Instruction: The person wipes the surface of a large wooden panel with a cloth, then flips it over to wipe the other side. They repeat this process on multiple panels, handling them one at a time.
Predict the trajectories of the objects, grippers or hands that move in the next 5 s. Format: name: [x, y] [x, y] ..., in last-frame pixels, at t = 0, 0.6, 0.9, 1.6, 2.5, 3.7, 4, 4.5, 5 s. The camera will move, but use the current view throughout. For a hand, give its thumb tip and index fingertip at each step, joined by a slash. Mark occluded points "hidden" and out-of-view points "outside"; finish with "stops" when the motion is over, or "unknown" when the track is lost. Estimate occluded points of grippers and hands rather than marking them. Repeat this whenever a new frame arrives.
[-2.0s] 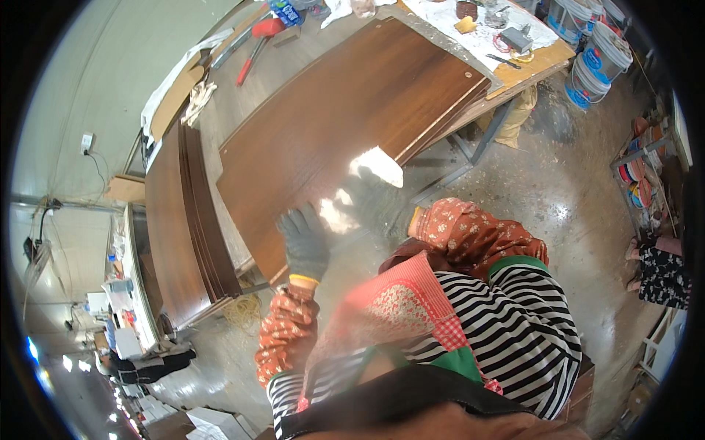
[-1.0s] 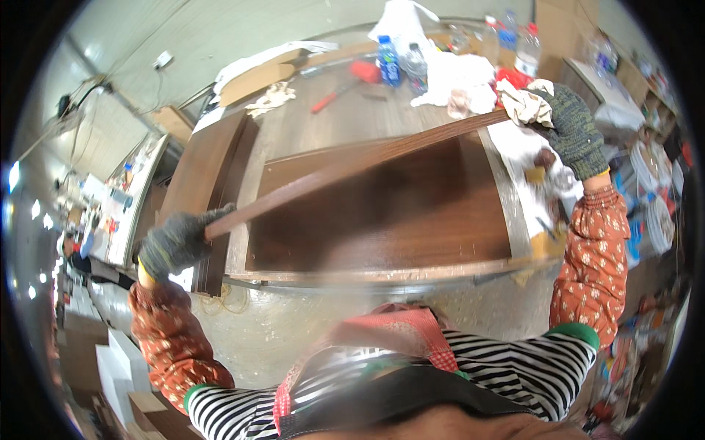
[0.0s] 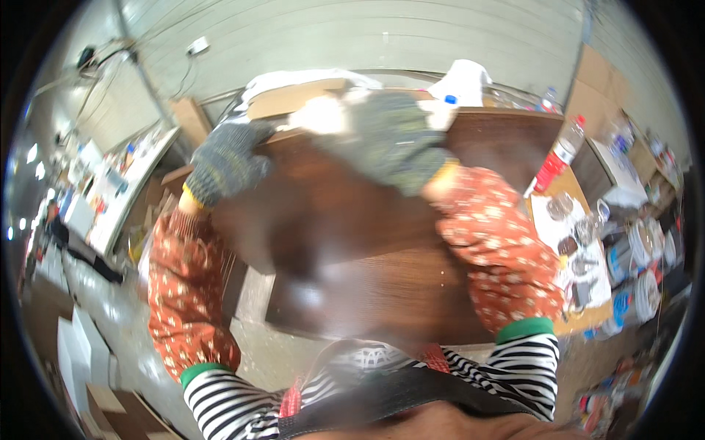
dark brown wooden panel: [358, 192] [383, 184] [363, 196] [360, 205] [357, 191] [381, 284] [371, 283] [372, 284] [389, 280]
white wiping cloth: [328, 114] [573, 175] [510, 244] [497, 291] [530, 180] [534, 209] [480, 214] [439, 189] [319, 261]
left hand: [263, 161]/[260, 132] [239, 142]/[266, 128] [224, 130]/[244, 116] [224, 131]/[244, 118] [210, 203]/[205, 185] [246, 272]/[236, 267] [252, 304]/[239, 296] [239, 337]/[230, 329] [236, 350]/[236, 345]
right hand: [338, 141]/[346, 110] [575, 170]/[587, 168] [512, 255]/[508, 243] [498, 305]/[504, 289] [525, 178]/[524, 184] [523, 219]/[548, 198] [472, 225]/[487, 212] [444, 204]/[444, 187] [330, 258]/[320, 247]

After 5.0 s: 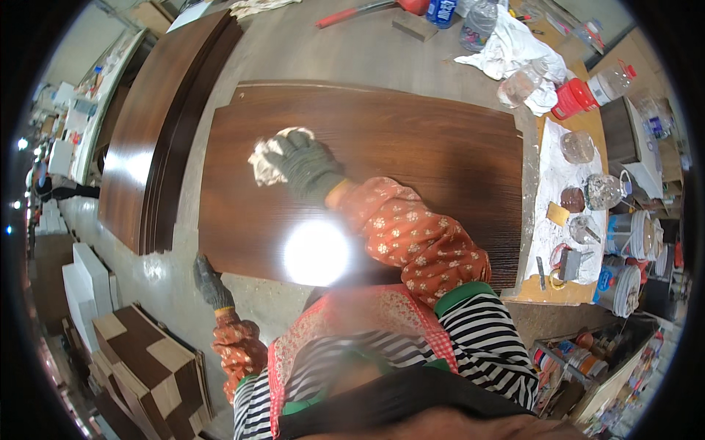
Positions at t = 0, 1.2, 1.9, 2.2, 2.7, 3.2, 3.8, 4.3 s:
dark brown wooden panel: [361, 179] [349, 187] [354, 185] [362, 185] [363, 178] stops
white wiping cloth: [273, 157] [510, 266] [500, 200] [420, 215] [485, 177] [246, 175] [343, 230] [437, 209]
left hand: [199, 258]/[200, 250] [187, 280]/[186, 270] [228, 263]/[222, 249] [298, 263]/[297, 246] [326, 257]/[324, 238] [291, 266]/[281, 248] [331, 269]/[338, 232] [422, 228]/[448, 205]
right hand: [287, 153]/[275, 140] [506, 263]/[510, 252] [486, 215]/[501, 201] [417, 235]/[434, 208] [472, 190]/[482, 166] [246, 194]/[249, 186] [377, 260]/[388, 202] [537, 277]/[540, 269]

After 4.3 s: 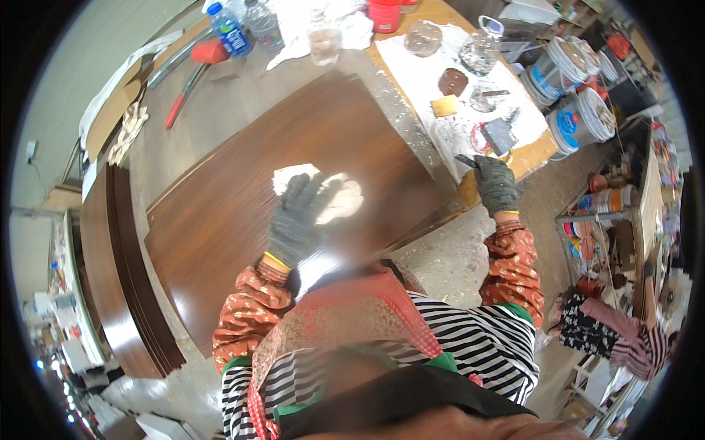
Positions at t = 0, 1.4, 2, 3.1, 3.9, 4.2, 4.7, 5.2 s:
white wiping cloth: [322, 191] [169, 277] [170, 278] [178, 276] [191, 305] stops
thin metal scraper blade: [467, 161] [347, 78] hidden hidden hidden hidden hidden hidden
left hand: [325, 215]/[325, 182] [179, 272]/[159, 266] [178, 271]/[160, 266] [193, 278]/[169, 269] [203, 311]/[181, 302] stops
right hand: [480, 171]/[478, 162] [355, 88]/[358, 88] [301, 111]/[307, 113] [253, 149]/[256, 146] [203, 200]/[205, 195] [207, 191]/[205, 184] [205, 185]/[210, 178] [184, 222]/[182, 217]

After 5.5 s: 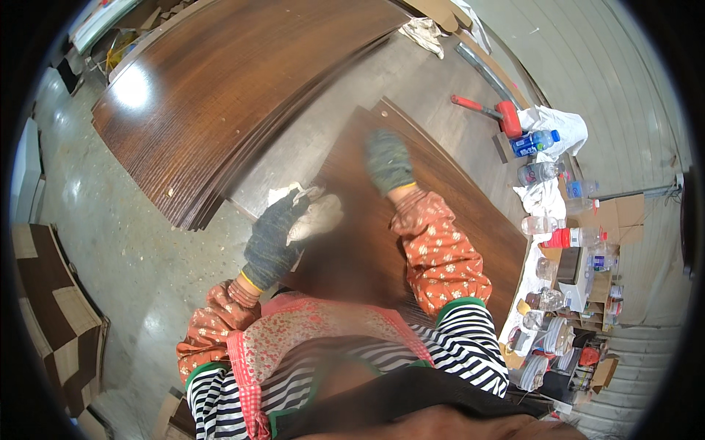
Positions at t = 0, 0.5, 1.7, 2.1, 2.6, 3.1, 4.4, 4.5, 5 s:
white wiping cloth: [311, 211] [308, 211] [299, 212] [225, 242] [208, 250] [208, 246] [173, 307] [178, 318] [259, 321]
thin metal scraper blade: hidden hidden hidden [427, 142] [473, 205] hidden hidden hidden hidden
left hand: [308, 230]/[312, 196] [305, 227]/[307, 196] [291, 228]/[293, 193] [228, 254]/[208, 225] [217, 260]/[198, 234] [218, 260]/[200, 233] [188, 315]/[163, 292] [194, 324]/[168, 301] [271, 342]/[257, 322]
right hand: [376, 144]/[375, 135] [372, 142]/[373, 136] [376, 187]/[376, 180] [418, 159]/[418, 153] [456, 216]/[459, 207] [449, 206]/[448, 200] [468, 236]/[468, 226] [494, 278]/[495, 271] [393, 282]/[393, 280]

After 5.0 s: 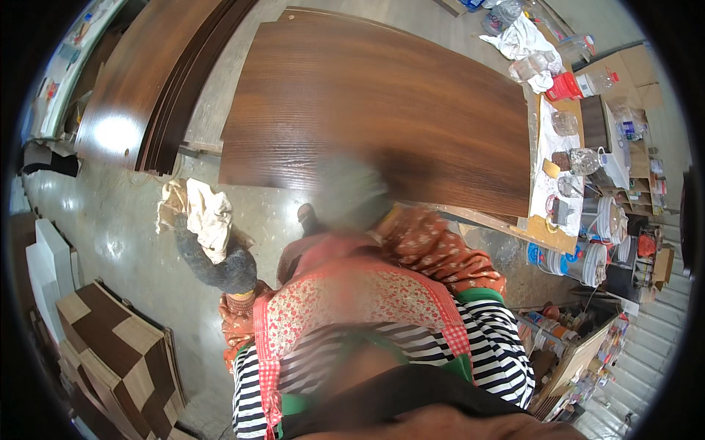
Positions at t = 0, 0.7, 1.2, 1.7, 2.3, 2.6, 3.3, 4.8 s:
white wiping cloth: [199, 214] [141, 217] [125, 212] [146, 193] [283, 174] [347, 173] [512, 203] [306, 40]
thin metal scraper blade: hidden hidden hidden hidden hidden [527, 237] [447, 305] [484, 297]
left hand: [219, 235]/[196, 215] [153, 238]/[131, 216] [136, 220]/[121, 203] [155, 202]/[156, 181] [270, 187]/[288, 160] [336, 195]/[366, 173] [499, 221]/[517, 212] [326, 48]/[320, 21]
right hand: [358, 154]/[360, 153] [297, 166]/[297, 159] [286, 166]/[294, 158] [385, 182]/[392, 178] [407, 173]/[415, 170] [517, 245]/[518, 242] [438, 306]/[440, 304] [472, 298]/[474, 297]

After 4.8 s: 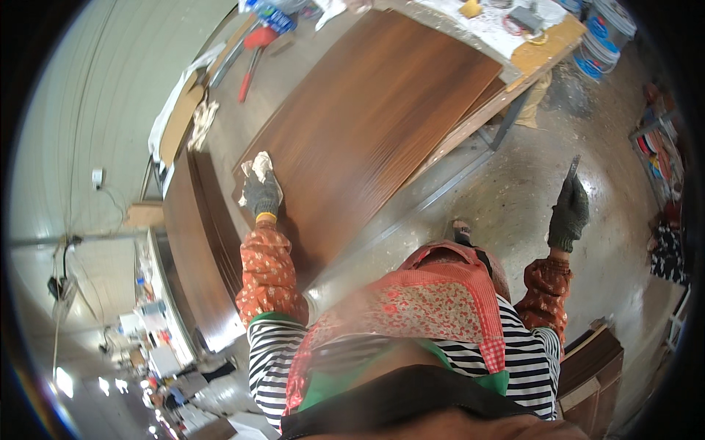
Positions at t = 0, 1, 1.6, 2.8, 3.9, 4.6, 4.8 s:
dark brown wooden panel: [352, 137] [352, 137] [355, 127] [362, 138] [373, 139] [370, 149] [369, 140]
white wiping cloth: [259, 176] [432, 143] [302, 226] [382, 189] [425, 178] [472, 160] [408, 207]
thin metal scraper blade: [574, 167] [570, 163] [472, 59] [476, 95] [445, 65] [426, 71] [427, 70]
left hand: [272, 166]/[251, 159] [439, 164]/[445, 147] [312, 231]/[301, 216] [393, 213]/[393, 186] [445, 189]/[420, 189] [479, 177]/[462, 167] [429, 206]/[413, 204]
right hand: [565, 182]/[568, 176] [561, 160]/[562, 156] [490, 67]/[490, 67] [493, 99]/[496, 100] [464, 67]/[455, 69] [452, 81]/[435, 79] [448, 75]/[438, 79]

